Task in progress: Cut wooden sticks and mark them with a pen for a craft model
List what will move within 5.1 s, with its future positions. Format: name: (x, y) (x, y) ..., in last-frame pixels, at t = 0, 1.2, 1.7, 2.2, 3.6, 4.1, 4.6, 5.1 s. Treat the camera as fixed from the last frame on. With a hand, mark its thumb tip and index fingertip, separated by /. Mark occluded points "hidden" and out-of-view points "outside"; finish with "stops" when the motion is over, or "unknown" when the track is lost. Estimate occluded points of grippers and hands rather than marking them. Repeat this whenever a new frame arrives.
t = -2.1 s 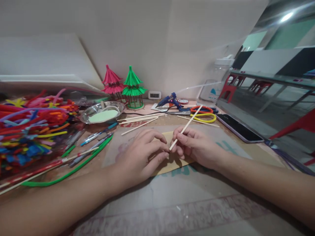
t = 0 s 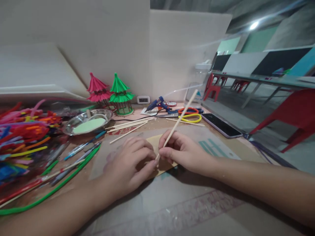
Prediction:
thin wooden stick: (176, 125) (186, 116) hidden hidden hidden hidden hidden hidden
thin wooden stick: (128, 132) (130, 130) (167, 137) (169, 138) (178, 132) (163, 142) (164, 136) (163, 135)
left hand: (155, 161)/(154, 164) (127, 135)/(127, 138) (145, 150)/(146, 154) (157, 164)/(153, 167) (159, 170)/(158, 153) (155, 170)/(156, 154) (153, 170)/(154, 155) (156, 171)/(156, 155)
right hand: (157, 150)/(161, 147) (198, 101)/(196, 105) (169, 130)/(164, 138) (163, 138)/(165, 146) (164, 151)/(169, 155) (161, 156)/(161, 161) (159, 153)/(161, 163) (161, 151)/(162, 159)

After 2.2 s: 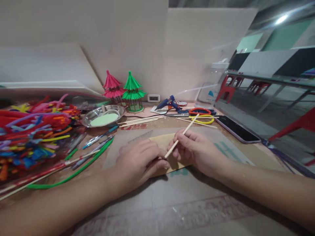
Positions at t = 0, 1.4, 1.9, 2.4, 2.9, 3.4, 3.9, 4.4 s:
thin wooden stick: (182, 136) (189, 132) (174, 139) (176, 134) (173, 132) (178, 133) (177, 130) (175, 133)
left hand: (168, 160)/(163, 163) (168, 166)/(167, 150) (164, 166)/(164, 151) (161, 166)/(163, 152) (165, 167)/(164, 152) stops
right hand: (176, 135)/(176, 144) (175, 149)/(179, 153) (171, 153)/(170, 158) (169, 150)/(170, 160) (171, 149)/(170, 156) stops

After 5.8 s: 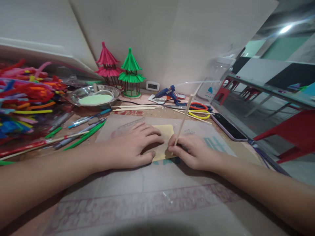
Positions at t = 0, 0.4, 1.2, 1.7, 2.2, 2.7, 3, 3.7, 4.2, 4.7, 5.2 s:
thin wooden stick: (182, 125) (180, 125) (178, 125) (178, 128) (179, 129) (178, 126) (177, 127) (174, 124) (179, 122) (175, 124) (195, 112)
left hand: (153, 153)/(162, 145) (154, 153)/(162, 145) (153, 153)/(162, 145) (153, 152)/(162, 145) (153, 153)/(162, 145) (153, 153)/(162, 145) (153, 153)/(162, 145) (154, 152)/(162, 145) (157, 142)/(159, 143) (159, 142)/(160, 145) (142, 119)/(144, 120)
right hand: (170, 145)/(170, 151) (170, 146)/(169, 152) (169, 145)/(168, 151) (169, 146)/(168, 153) (168, 146)/(167, 153) (168, 145)/(167, 152) (167, 145)/(166, 152) (167, 145)/(166, 152) (171, 128)/(173, 131) (169, 127)/(168, 133) (188, 112)/(187, 110)

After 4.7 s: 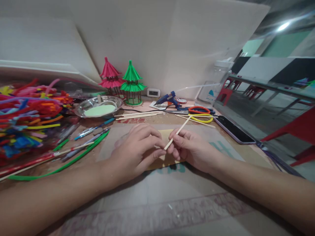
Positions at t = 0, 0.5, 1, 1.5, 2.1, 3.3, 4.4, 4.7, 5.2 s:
thin wooden stick: (178, 132) (198, 117) hidden hidden hidden hidden hidden hidden hidden
thin wooden stick: hidden hidden (135, 115) (157, 108) (187, 129) (178, 133) (186, 129) (183, 126) (183, 127)
left hand: (163, 151)/(164, 153) (146, 127)/(147, 127) (129, 120)/(128, 123) (137, 121)/(139, 122) (160, 145)/(165, 147) (166, 153)/(163, 154) (162, 160)/(168, 150) stops
right hand: (172, 135)/(172, 141) (191, 117)/(189, 115) (185, 117)/(183, 117) (180, 120)/(178, 122) (173, 134)/(167, 138) (177, 130)/(175, 134) (176, 145)/(176, 152) (176, 144)/(177, 152) (174, 142)/(174, 150)

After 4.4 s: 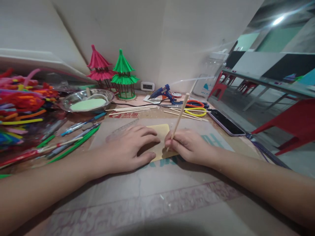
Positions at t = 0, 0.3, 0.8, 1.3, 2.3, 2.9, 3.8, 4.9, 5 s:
thin wooden stick: (177, 123) (175, 119) (175, 120) (169, 119) (169, 125) (169, 122) (173, 120) (169, 125) (169, 125)
left hand: (154, 154)/(160, 144) (155, 154)/(159, 143) (154, 154)/(159, 143) (154, 153)/(160, 143) (154, 154)/(158, 145) (154, 154)/(158, 144) (153, 154)/(159, 144) (154, 144)/(154, 147) (154, 144)/(154, 147)
right hand: (168, 138)/(167, 146) (167, 138)/(168, 146) (166, 135)/(166, 143) (163, 136)/(163, 143) (163, 141)/(166, 151) (166, 140)/(169, 149) (165, 135)/(165, 143) (165, 128)/(164, 131) (165, 129)/(164, 131)

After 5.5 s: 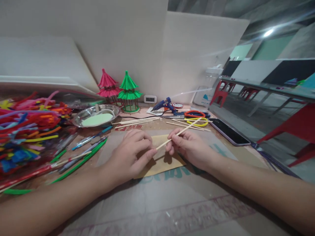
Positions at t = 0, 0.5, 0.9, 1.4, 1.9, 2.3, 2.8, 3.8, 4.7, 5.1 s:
thin wooden stick: (178, 134) (187, 126) (187, 126) (187, 126) (184, 126) (187, 128) stops
thin wooden stick: hidden hidden (135, 124) (173, 138) (165, 124) (179, 135) (175, 139) (174, 135) (174, 133) (168, 136)
left hand: (156, 151)/(152, 159) (126, 126)/(133, 125) (124, 127)/(124, 131) (150, 146)/(151, 149) (147, 140)/(152, 139) (160, 160)/(162, 155) (162, 161)/(162, 162) (160, 166)/(162, 154) stops
right hand: (171, 136)/(171, 140) (184, 121)/(180, 121) (177, 123)/(175, 124) (167, 140)/(161, 133) (180, 127)/(178, 126) (178, 128)/(174, 141) (173, 131)/(173, 139) (168, 155)/(170, 162) (167, 154)/(169, 160) (166, 155)/(168, 161)

